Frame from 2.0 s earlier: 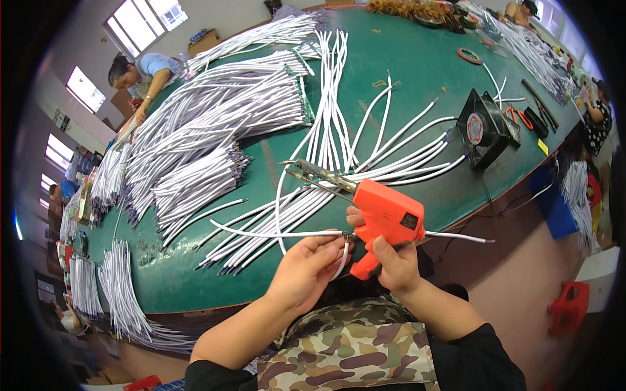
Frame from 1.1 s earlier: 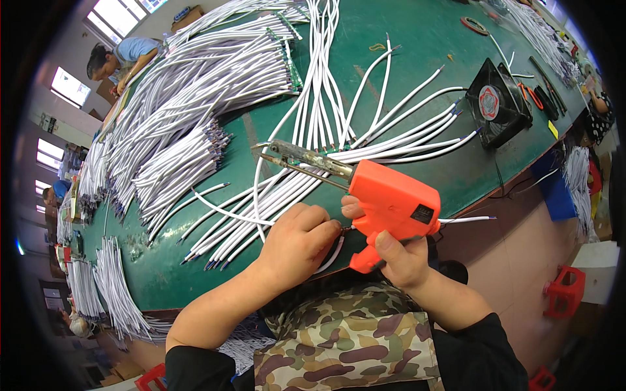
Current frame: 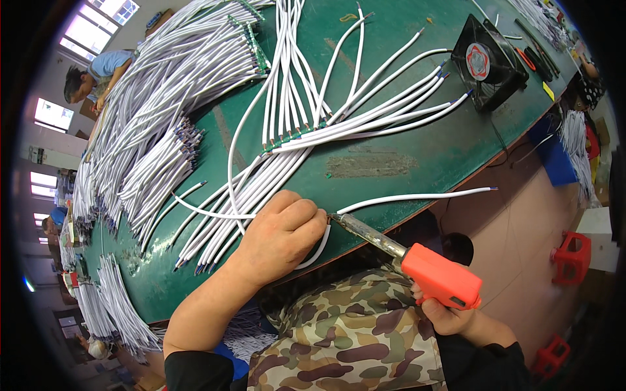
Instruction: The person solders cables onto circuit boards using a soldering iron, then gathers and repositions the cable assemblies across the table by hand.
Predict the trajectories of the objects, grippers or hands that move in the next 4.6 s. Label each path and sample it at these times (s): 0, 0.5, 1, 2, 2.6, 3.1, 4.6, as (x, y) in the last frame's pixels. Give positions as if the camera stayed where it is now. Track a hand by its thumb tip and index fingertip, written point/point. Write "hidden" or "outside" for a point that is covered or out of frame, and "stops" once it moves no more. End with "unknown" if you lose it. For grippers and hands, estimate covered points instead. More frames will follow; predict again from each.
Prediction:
orange soldering gun: (430, 271) (423, 275) (423, 278) (417, 285) (427, 281) (428, 283) (427, 295)
right hand: (422, 304)/(418, 283) (410, 313)/(409, 285) (406, 311)/(424, 273) (406, 311)/(426, 274) (420, 305)/(420, 291) (409, 314)/(427, 275) (414, 316)/(417, 303)

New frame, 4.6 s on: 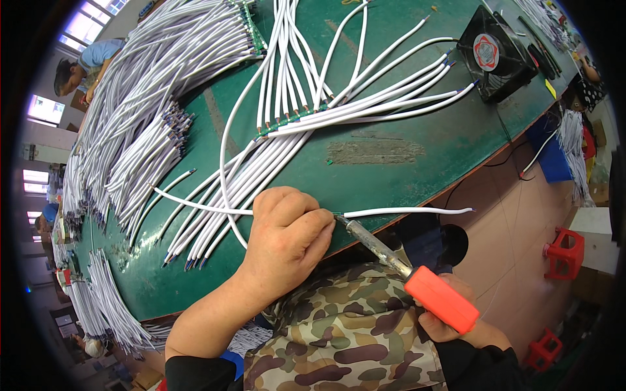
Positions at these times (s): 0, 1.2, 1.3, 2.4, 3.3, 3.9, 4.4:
orange soldering gun: (430, 290) (431, 290) (431, 290) (479, 272) (437, 253) (452, 268) (467, 285)
white cable assembly with small circuit board: (336, 216) (335, 216) (335, 215) (346, 232) (353, 235) (353, 233) (343, 231)
left hand: (325, 224)/(328, 218) (325, 224)/(327, 219) (325, 224)/(327, 219) (307, 238)/(312, 212) (324, 257)/(340, 238) (350, 253)/(341, 240) (334, 245)/(296, 235)
right hand: (418, 312)/(420, 298) (420, 312)/(420, 299) (420, 312)/(420, 299) (455, 306)/(449, 276) (421, 290)/(405, 256) (436, 324)/(400, 258) (426, 341)/(402, 283)

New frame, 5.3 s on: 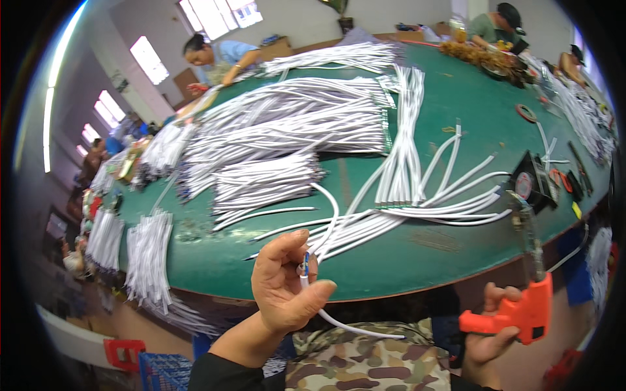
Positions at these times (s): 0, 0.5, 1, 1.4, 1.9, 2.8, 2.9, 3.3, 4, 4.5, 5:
orange soldering gun: (531, 308) (530, 296) (527, 299) (532, 294) (520, 269) (509, 273) (508, 279) (507, 287) (515, 288) (556, 296) (518, 253)
white cable assembly with small circuit board: (306, 264) (200, 273) (202, 270) (67, 245) (77, 330) (157, 230) hidden hidden hidden hidden hidden
white cable assembly with small circuit board: hidden hidden hidden hidden hidden hidden hidden (380, 207) (382, 210) (337, 215) (373, 266)
left hand: (330, 292)/(302, 233) (204, 290)/(202, 249) (206, 286)/(206, 245) (50, 239)/(58, 226) unknown
right hand: (514, 336)/(520, 286) (520, 321)/(519, 280) (515, 329)/(525, 269) (521, 321)/(535, 268) (509, 302)/(519, 243) (492, 305)/(495, 260) (492, 310)/(494, 266) (488, 315)/(490, 277) (501, 311)/(497, 282) (539, 315)/(548, 283) (496, 275)/(506, 243)

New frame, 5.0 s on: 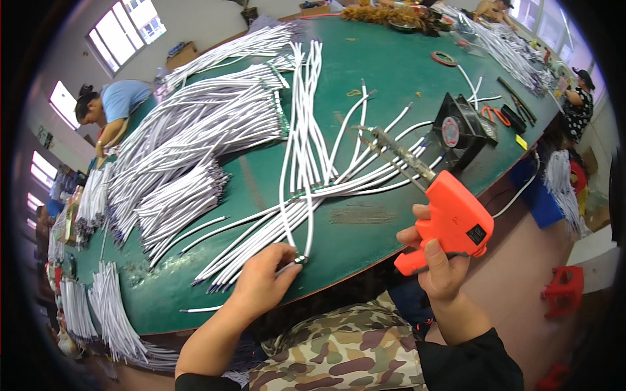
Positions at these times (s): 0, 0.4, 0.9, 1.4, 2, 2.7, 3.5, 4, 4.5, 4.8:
orange soldering gun: (452, 210) (501, 144) (490, 127) (497, 135) (506, 152) (346, 216) (316, 226) (401, 234) (357, 233) (343, 236)
white cable assembly with small circuit board: (299, 260) (291, 264) (290, 264) (290, 263) (287, 265) (297, 267) (277, 264) (264, 257) (308, 270) (306, 272)
black square fan: (459, 133) (459, 133) (456, 133) (462, 139) (467, 144) stops
left hand: (297, 268)/(292, 254) (290, 271)/(285, 264) (288, 271)/(284, 264) (287, 270)/(283, 264) (283, 275)/(280, 265) (292, 277)/(293, 275) (277, 270)/(275, 268) (257, 263)/(256, 260) (304, 284)/(302, 280) (295, 286)/(298, 276)
right hand: (431, 242)/(435, 202) (480, 159)/(522, 144) (465, 139)/(514, 123) (481, 142)/(519, 121) (485, 156)/(512, 143) (336, 257)/(318, 219) (310, 264)/(290, 235) (399, 271)/(369, 237) (357, 268)/(328, 235) (341, 265)/(316, 246)

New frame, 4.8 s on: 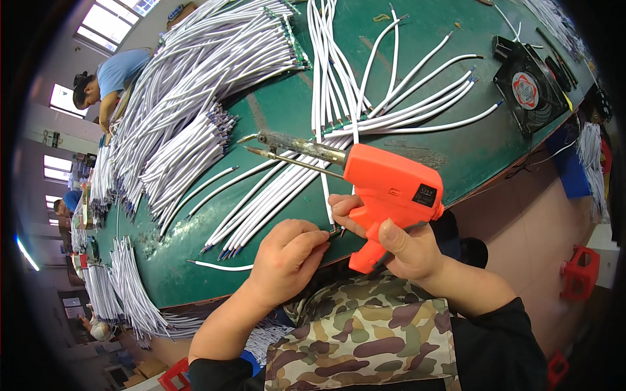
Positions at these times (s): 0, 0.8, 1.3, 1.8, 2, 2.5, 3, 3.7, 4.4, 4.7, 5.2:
orange soldering gun: (386, 186) (468, 262) (442, 284) (439, 280) (439, 280) (441, 281) (439, 280) (449, 279) (513, 249) (552, 240) (478, 193)
white cable assembly with small circuit board: (335, 232) (335, 232) (336, 230) (336, 229) (337, 230) (337, 230) (336, 230) (337, 229) (284, 244) (97, 171) (374, 199)
left hand: (322, 247)/(325, 236) (317, 250)/(329, 233) (320, 250)/(329, 233) (321, 250)/(328, 233) (321, 249)/(328, 234) (321, 249)/(329, 234) (321, 249)/(329, 233) (321, 248)/(329, 233) (279, 263)/(287, 250) (101, 170)/(100, 166) (357, 196)/(348, 189)
right hand: (384, 227)/(350, 198) (440, 289)/(437, 263) (425, 302)/(424, 289) (423, 301)/(420, 288) (423, 300)/(418, 286) (429, 296)/(425, 287) (427, 296)/(424, 287) (430, 297)/(429, 281) (488, 268)/(489, 257) (529, 256)/(528, 234) (464, 239)/(441, 183)

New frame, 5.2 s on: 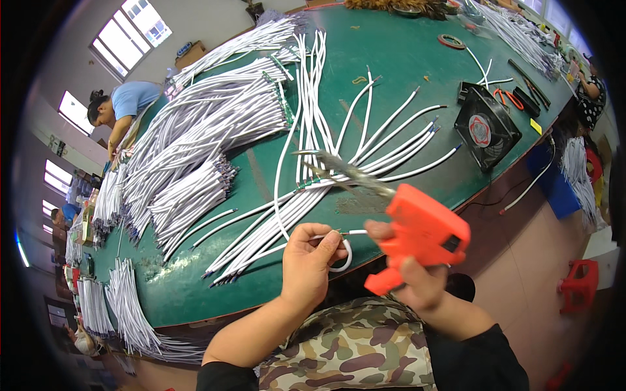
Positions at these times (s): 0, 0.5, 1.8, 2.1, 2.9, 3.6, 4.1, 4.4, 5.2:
orange soldering gun: (421, 225) (388, 222) (389, 210) (387, 210) (438, 266) (419, 284) (416, 286) (412, 289) (420, 291)
white cable assembly with small circuit board: (342, 235) (343, 231) (348, 248) (349, 248) (343, 227) stops
left hand: (332, 234)/(326, 229) (335, 239)/(338, 221) (333, 252)/(339, 246) (337, 256)/(340, 248) (332, 229)/(335, 223) (331, 231)/(338, 224) stops
right hand: (408, 260)/(393, 220) (375, 256)/(360, 225) (374, 242)/(361, 216) (377, 243)/(358, 216) (419, 295)/(416, 264) (404, 308)/(404, 286) (401, 312)/(406, 285) (398, 315)/(406, 283) (405, 314)/(409, 283)

